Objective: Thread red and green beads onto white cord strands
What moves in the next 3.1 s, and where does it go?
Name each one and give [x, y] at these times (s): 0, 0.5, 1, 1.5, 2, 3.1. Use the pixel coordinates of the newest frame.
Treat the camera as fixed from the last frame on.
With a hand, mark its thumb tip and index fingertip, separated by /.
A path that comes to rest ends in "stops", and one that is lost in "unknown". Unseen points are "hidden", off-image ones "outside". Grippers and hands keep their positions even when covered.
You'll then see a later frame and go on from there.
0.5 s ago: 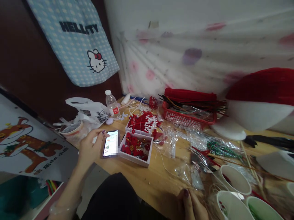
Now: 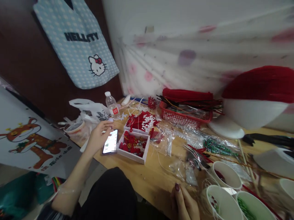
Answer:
white cord spool: [276, 162] [276, 162] [276, 162] [276, 162] [276, 162] [285, 154]
left hand: [112, 128]/[113, 125] [127, 130]/[129, 130] [121, 135]/[122, 132] [140, 137]/[135, 143] [186, 166]/[191, 174] [182, 176]/[195, 185]
right hand: [176, 185]/[173, 204] [175, 187]/[171, 203] [176, 185]/[171, 202] [175, 189]/[180, 218] outside [289, 142]/outside

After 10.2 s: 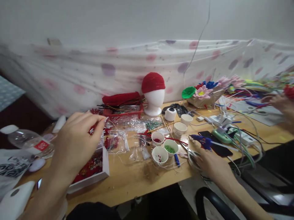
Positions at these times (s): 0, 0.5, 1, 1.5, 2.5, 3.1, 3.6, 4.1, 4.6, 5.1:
blue hot glue gun: [205, 142] [205, 142] [205, 142] [205, 142] [205, 142] [205, 142] [205, 141] [169, 176] [140, 174] [137, 174]
thin white cord strand: [108, 122] [101, 182] [107, 152] [126, 149] [133, 139] [141, 169] [137, 171] [132, 176] [121, 179] [121, 182]
right hand: [196, 156]/[194, 157] [129, 144]/[131, 149] [148, 141]/[147, 148] [137, 145]/[132, 153] [155, 155]/[149, 147] [216, 170]/[216, 172] [202, 142]/[205, 144] [160, 194]/[171, 192] [135, 183]/[146, 185] [131, 183]/[141, 183]

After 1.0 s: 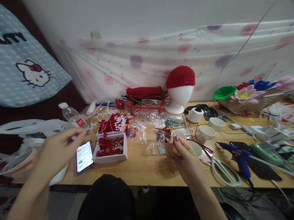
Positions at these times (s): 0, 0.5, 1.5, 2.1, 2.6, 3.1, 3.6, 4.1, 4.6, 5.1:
blue hot glue gun: [239, 156] [239, 156] [239, 156] [239, 156] [242, 154] [191, 179] [159, 167] stops
thin white cord strand: [133, 138] [149, 140] [157, 133] [158, 163] [154, 164] [149, 167] [139, 167] [138, 169] stops
right hand: [176, 137]/[172, 144] [162, 138]/[154, 146] [180, 153]/[174, 143] [256, 192]/[254, 194] [238, 154]/[241, 158] [181, 192]/[192, 195] [154, 174]/[164, 179] [150, 173]/[159, 176] [150, 172]/[161, 178] [150, 173]/[160, 178]

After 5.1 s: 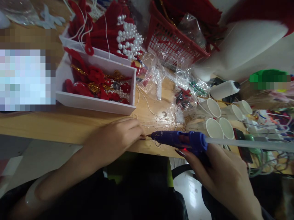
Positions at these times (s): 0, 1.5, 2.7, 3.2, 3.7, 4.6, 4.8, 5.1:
blue hot glue gun: [187, 141] [190, 142] hidden [258, 144] outside hidden hidden hidden
thin white cord strand: [146, 133] [147, 133] [155, 130] [163, 132] [167, 129] [150, 128] [151, 126] [145, 127]
left hand: [142, 133]/[143, 137] [144, 134]/[140, 137] [143, 135]/[140, 138] [145, 137]/[146, 139] [151, 125]/[145, 131] outside [15, 70]/outside [92, 119]/[114, 92]
right hand: [187, 151]/[198, 160] [188, 150]/[194, 155] unknown

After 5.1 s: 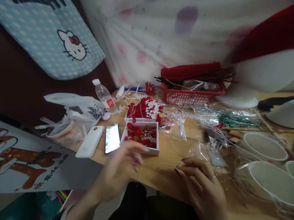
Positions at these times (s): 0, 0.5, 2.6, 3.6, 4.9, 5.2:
thin white cord strand: [166, 167] [185, 173] [167, 167] [167, 168] [166, 170] [167, 171]
left hand: [135, 159]/[142, 147] [191, 183]/[190, 179] [103, 134]/[100, 126] [100, 145]/[99, 132] [107, 147]/[102, 136] [102, 149]/[102, 139]
right hand: [184, 170]/[179, 172] [193, 176]/[189, 178] [185, 176]/[185, 179] [184, 177]/[185, 181] [178, 174]/[180, 181] [179, 172]/[178, 178]

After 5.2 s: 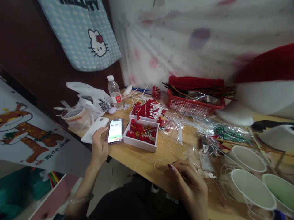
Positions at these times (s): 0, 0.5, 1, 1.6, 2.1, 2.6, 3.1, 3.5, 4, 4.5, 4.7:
thin white cord strand: [162, 164] [174, 163] [180, 165] [182, 162] [179, 164] [180, 166] [180, 165] [182, 165] [179, 164] [181, 165] [185, 166]
left hand: [107, 138]/[107, 129] [171, 179]/[175, 160] [185, 168]/[179, 173] [180, 157]/[174, 167] [180, 159]/[174, 169] [184, 166]/[176, 173] [180, 162]/[173, 171] [182, 161]/[175, 171] [182, 162]/[174, 171] [188, 167]/[179, 179] [190, 168]/[181, 179]
right hand: [172, 167]/[170, 172] [178, 168]/[174, 169] [183, 169]/[179, 169] [190, 167]/[185, 163] [185, 170]/[181, 167] [183, 170]/[181, 172] [183, 170]/[182, 164] [187, 168]/[183, 169] [181, 168]/[179, 162] [183, 168]/[180, 173] [188, 167]/[183, 170]

